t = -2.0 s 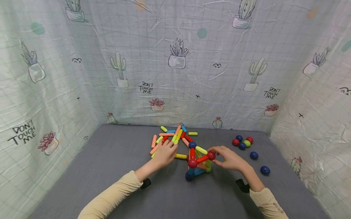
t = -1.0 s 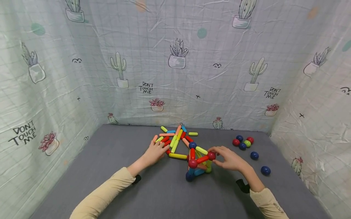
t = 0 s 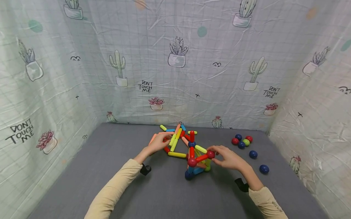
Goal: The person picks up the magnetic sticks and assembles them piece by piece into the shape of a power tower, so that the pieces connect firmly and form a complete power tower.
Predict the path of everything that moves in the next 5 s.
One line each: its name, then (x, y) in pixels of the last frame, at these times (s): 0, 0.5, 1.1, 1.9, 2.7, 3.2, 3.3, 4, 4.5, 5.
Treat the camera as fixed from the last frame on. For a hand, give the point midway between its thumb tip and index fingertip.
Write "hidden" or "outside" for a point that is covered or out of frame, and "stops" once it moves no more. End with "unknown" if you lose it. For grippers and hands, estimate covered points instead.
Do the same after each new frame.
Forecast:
short lime-green magnetic stick: hidden hidden (184, 144) (195, 154) stops
short red magnetic stick: (167, 150) (167, 150) hidden hidden (166, 146) (208, 141) (213, 142) (212, 147) stops
blue magnetic ball: (241, 145) (241, 145) (241, 145) (241, 145) (241, 145) (241, 145) (241, 145) (241, 145) (240, 144) (221, 129)
left hand: (171, 140) (157, 148) (183, 143) (185, 146) (168, 148) (207, 141) (212, 143) (202, 136) (189, 132) (193, 135)
right hand: (209, 157) (209, 157) (209, 153) (211, 152) (211, 152) (212, 152) (212, 152) (223, 149) (240, 144) (220, 130)

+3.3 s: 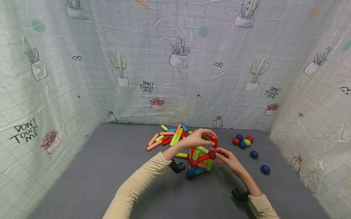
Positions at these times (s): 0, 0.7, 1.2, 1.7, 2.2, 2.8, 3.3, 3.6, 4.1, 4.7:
blue magnetic ball: (242, 145) (242, 145) (242, 144) (222, 129) (197, 129) stops
red magnetic ball: (236, 141) (236, 141) (236, 141) (236, 141) (236, 141) (235, 142) (217, 133) (214, 139) stops
blue magnetic ball: (254, 155) (254, 155) (254, 155) (254, 155) (254, 155) (254, 155) (254, 155) (254, 155) (243, 144) (230, 131)
left hand: (213, 143) (204, 136) (191, 132) (195, 135) (195, 135) (191, 136) (193, 147) (196, 155) stops
right hand: (213, 152) (224, 149) (241, 144) (221, 130) (202, 124) (233, 142) (214, 134) (216, 138) (250, 152) (225, 134)

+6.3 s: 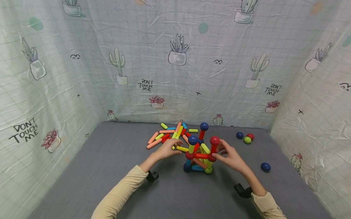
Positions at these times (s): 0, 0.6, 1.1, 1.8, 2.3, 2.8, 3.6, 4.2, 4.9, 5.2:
short red magnetic stick: (202, 135) (202, 135) (197, 134) (197, 134) (197, 134) (197, 134) hidden hidden (197, 134) (209, 137)
short lime-green magnetic stick: (191, 148) (191, 149) (190, 150) (190, 149) (190, 149) (190, 149) hidden hidden (189, 150) (188, 139)
short red magnetic stick: (213, 150) (213, 150) (213, 149) (212, 149) (212, 149) (212, 149) (212, 149) (212, 149) (212, 149) (203, 153)
blue magnetic ball: (204, 127) (204, 126) (199, 126) (198, 126) (198, 126) (198, 126) (198, 126) (198, 126) (199, 127) (211, 129)
red magnetic ball: (214, 141) (215, 141) (216, 142) (213, 141) (213, 141) (213, 141) (214, 140) (214, 141) (214, 141) (205, 145)
blue magnetic ball: (192, 140) (192, 140) (191, 141) (191, 141) (191, 141) (191, 141) hidden hidden (191, 141) (190, 129)
long yellow magnetic stick: (182, 148) hidden hidden hidden hidden (177, 121) (201, 143) (203, 150) (201, 148) (195, 144)
left hand: (182, 150) (184, 150) (184, 145) (182, 147) (180, 146) (179, 124) (201, 145) (202, 149) (187, 155) (184, 144)
right hand: (212, 149) (214, 144) (211, 142) (208, 149) (207, 151) (210, 144) (212, 141) (212, 142) (210, 154) (205, 159)

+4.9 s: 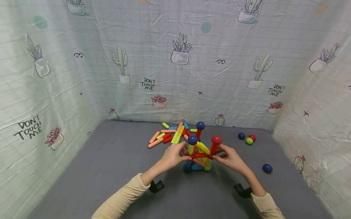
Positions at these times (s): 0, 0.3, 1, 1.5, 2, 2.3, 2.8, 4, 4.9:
short red magnetic stick: (199, 134) (210, 137) (212, 142) stops
short lime-green magnetic stick: (191, 149) (189, 138) (194, 130) (194, 130) (194, 130) (194, 130) hidden hidden (193, 130)
short red magnetic stick: (214, 148) (205, 153) (191, 147) (191, 147) (191, 147) (191, 147) (191, 147) hidden (192, 147)
blue magnetic ball: (201, 126) (213, 129) (214, 134) stops
red magnetic ball: (216, 141) (207, 145) (192, 139) (192, 139) (192, 139) (192, 139) (192, 139) hidden (193, 139)
blue magnetic ball: (192, 140) (192, 129) (195, 123) stops
long yellow magnetic stick: (203, 147) (197, 143) (194, 132) (194, 132) (194, 132) (194, 132) hidden hidden (195, 131)
long lime-green magnetic stick: hidden hidden (176, 144) (172, 144) (168, 145) (174, 139) (190, 123) (203, 144) (202, 144)
left hand: (189, 155) (186, 143) (178, 142) (172, 145) (168, 148) (168, 141) (191, 123) (203, 142) (189, 150)
right hand: (212, 154) (207, 159) (214, 141) (217, 132) (214, 136) (214, 135) (214, 135) (215, 135) (211, 144)

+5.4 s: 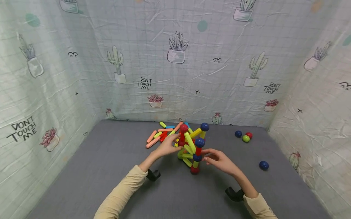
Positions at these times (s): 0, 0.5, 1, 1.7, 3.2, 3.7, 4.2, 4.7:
magnetic stick-and-ball tower: (191, 151) (186, 153) (183, 154) stops
short red magnetic stick: (199, 151) (178, 153) (175, 156) (175, 156) (175, 156) (175, 156) hidden hidden
short lime-green magnetic stick: (202, 135) (199, 146) (194, 146) (194, 146) (194, 146) (194, 146) hidden hidden
blue magnetic ball: (200, 142) (177, 145) stops
red magnetic ball: (184, 128) (181, 126) (175, 128) stops
blue magnetic ball: (205, 127) (200, 138) (195, 138) stops
long yellow magnetic stick: (196, 133) (189, 140) (185, 140) stops
long lime-green magnetic stick: (190, 142) (180, 137) (175, 138) stops
long salmon-orange magnetic stick: hidden hidden hidden hidden (202, 132) (199, 138) (183, 150) (185, 148)
left hand: (181, 141) (177, 139) (171, 142) (168, 144) (173, 147) (174, 147) (174, 147) (175, 150)
right hand: (202, 156) (184, 166) (182, 168) (199, 147) (200, 135) (196, 138) (181, 151) (186, 143)

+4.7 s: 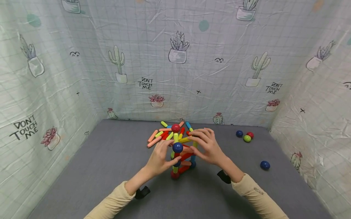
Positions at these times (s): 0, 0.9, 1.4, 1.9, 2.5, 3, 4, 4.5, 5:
magnetic stick-and-ball tower: (183, 156) (177, 155) (175, 155) (175, 155) (175, 155) (175, 155) (175, 155) (175, 151) (177, 150)
short red magnetic stick: hidden (166, 151) (164, 151) (164, 151) hidden hidden (164, 150) (164, 136) hidden
short lime-green magnetic stick: hidden (189, 149) (187, 148) (187, 148) (187, 148) (187, 148) (188, 148) (176, 151) (173, 150)
short red magnetic stick: hidden hidden hidden hidden hidden hidden (174, 132) (186, 135) (188, 137)
blue magnetic ball: (178, 147) (165, 143) (164, 142) (164, 142) (164, 145) (165, 144) (164, 141) (165, 127) (168, 124)
red magnetic ball: (175, 128) (175, 126) (174, 126) (174, 126) (174, 126) (174, 126) (175, 126) (187, 127) (188, 129)
blue magnetic ball: (194, 138) (190, 139) (188, 140) (188, 140) (188, 140) (189, 140) (189, 139) (177, 142) (173, 141)
long salmon-orange magnetic stick: (188, 150) (178, 149) (177, 149) (177, 149) (177, 149) (177, 149) (176, 149) (170, 142) (167, 142)
short red magnetic stick: (189, 134) (189, 134) (188, 127) (188, 121) (177, 142) (177, 141) (176, 140) (170, 134) (170, 132)
left hand: (177, 151) (166, 157) (164, 156) (162, 143) (172, 143) (172, 143) (165, 157) (164, 142) (157, 135)
right hand: (188, 143) (192, 134) (191, 136) (187, 124) (177, 143) (184, 141) (187, 156) (180, 162) (189, 158)

